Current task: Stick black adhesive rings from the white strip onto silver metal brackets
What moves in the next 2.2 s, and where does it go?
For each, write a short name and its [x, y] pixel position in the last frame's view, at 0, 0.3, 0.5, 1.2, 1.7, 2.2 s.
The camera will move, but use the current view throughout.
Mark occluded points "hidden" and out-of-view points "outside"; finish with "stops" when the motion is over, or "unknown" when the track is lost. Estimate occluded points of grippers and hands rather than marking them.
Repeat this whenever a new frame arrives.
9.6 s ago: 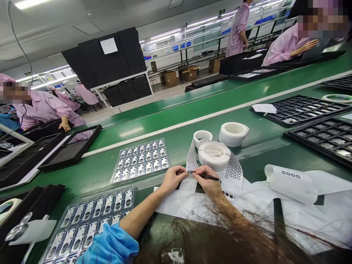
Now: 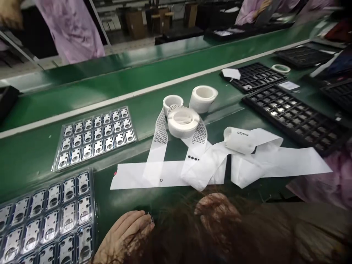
black tweezers: hidden [303, 176] [308, 151] [278, 143] stops

